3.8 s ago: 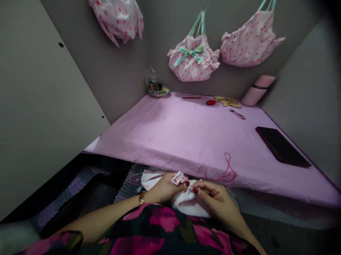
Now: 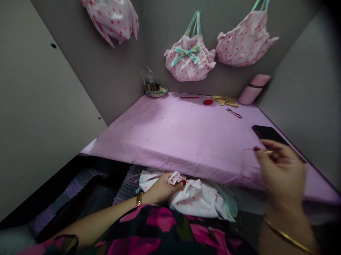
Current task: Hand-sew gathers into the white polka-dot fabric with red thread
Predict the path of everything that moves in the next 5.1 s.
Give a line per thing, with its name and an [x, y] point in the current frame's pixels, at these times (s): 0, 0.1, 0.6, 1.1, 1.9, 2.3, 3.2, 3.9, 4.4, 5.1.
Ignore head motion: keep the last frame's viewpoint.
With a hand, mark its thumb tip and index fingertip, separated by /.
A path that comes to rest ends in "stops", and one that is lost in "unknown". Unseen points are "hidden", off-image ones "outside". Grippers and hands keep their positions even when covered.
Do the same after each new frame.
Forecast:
white polka-dot fabric: [191, 197] [190, 196] [187, 194] [190, 195] [185, 195] stops
needle with red thread: [261, 151] [227, 163] [234, 169] [233, 169] [189, 181] stops
left hand: [187, 185]/[184, 186] [187, 183]/[185, 184] [182, 174]/[177, 177] [182, 175]/[180, 177] [185, 177]/[183, 178] [184, 178]/[184, 178] [184, 177]/[183, 179] stops
right hand: [246, 153]/[246, 147] [226, 166]/[223, 162] [207, 185]/[207, 192] [216, 184]/[219, 193] [197, 184]/[187, 179] [197, 186]/[188, 182] [195, 186]/[185, 181] [194, 186]/[185, 181] [192, 186]/[185, 181] [193, 186]/[186, 184]

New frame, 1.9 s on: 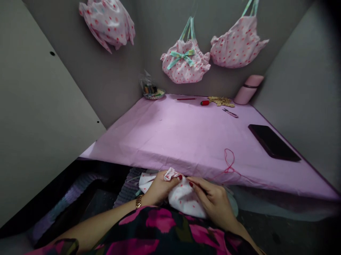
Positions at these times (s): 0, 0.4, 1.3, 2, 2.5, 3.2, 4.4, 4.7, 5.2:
left hand: [184, 178]/[182, 179] [183, 179]/[182, 179] [182, 178]/[182, 180] [183, 179]/[182, 180] [184, 179]/[183, 181] [183, 180]/[182, 182] [187, 184]/[183, 184] [188, 186]/[183, 186] [188, 187]/[181, 188]
right hand: [195, 185]/[186, 179] [195, 186]/[187, 182] [194, 187]/[184, 181] [193, 186]/[184, 181] [191, 187]/[184, 182] [192, 186]/[185, 184] [188, 189]/[182, 188] [189, 189]/[183, 188] [187, 187]/[185, 192]

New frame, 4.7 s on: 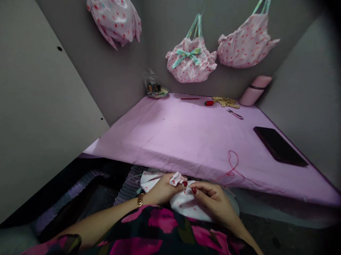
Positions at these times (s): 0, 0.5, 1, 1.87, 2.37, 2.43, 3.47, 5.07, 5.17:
white polka-dot fabric: [185, 200] [186, 201] [183, 200] [192, 199] stops
needle with red thread: [191, 187] [190, 187] [189, 185] [249, 177] [208, 176] [204, 176] [224, 170] hidden [210, 182]
right hand: [192, 190]/[185, 188] [190, 188]/[188, 192] [191, 186]/[187, 184] [255, 163]/[257, 170] unknown

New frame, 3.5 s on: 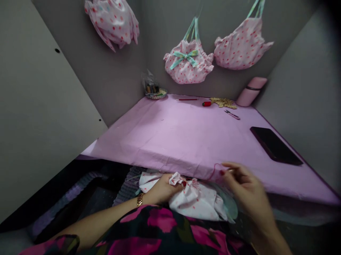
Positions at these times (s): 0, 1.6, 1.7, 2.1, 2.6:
needle with red thread: [221, 169] hidden [208, 182] [207, 188] [265, 167]
left hand: [188, 186]/[185, 186] [188, 186]/[184, 187] [188, 186]/[185, 187] [184, 180]/[181, 182] unknown

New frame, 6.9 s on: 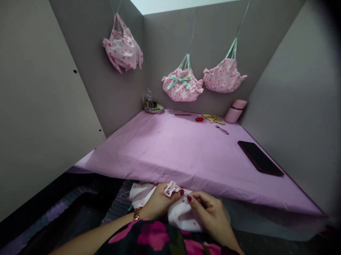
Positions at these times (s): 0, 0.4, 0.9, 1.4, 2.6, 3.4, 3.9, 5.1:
needle with red thread: [188, 196] [191, 199] [201, 195] [189, 196] [187, 197] [187, 198] [187, 198] [185, 196]
right hand: [191, 197]/[188, 204] [192, 201]/[190, 208] [204, 197]/[199, 199] [194, 202]/[187, 199] [193, 202]/[185, 198] [192, 202]/[185, 199] [190, 202]/[184, 199] [186, 199]/[184, 195]

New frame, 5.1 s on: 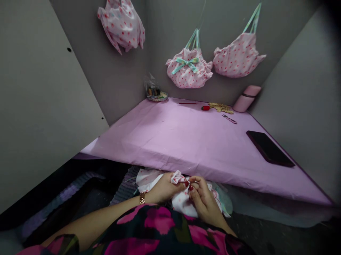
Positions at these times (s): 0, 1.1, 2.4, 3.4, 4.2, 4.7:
white polka-dot fabric: [183, 200] [193, 198] [194, 198] [194, 198] [186, 199] [187, 198]
needle with red thread: [189, 183] [291, 166] [289, 169] [214, 170] [193, 186] [197, 184]
right hand: [191, 186]/[188, 182] [275, 156]/[276, 150] [294, 160]/[297, 166] [209, 170]/[209, 175] [193, 189]/[191, 196] [201, 187]/[196, 189]

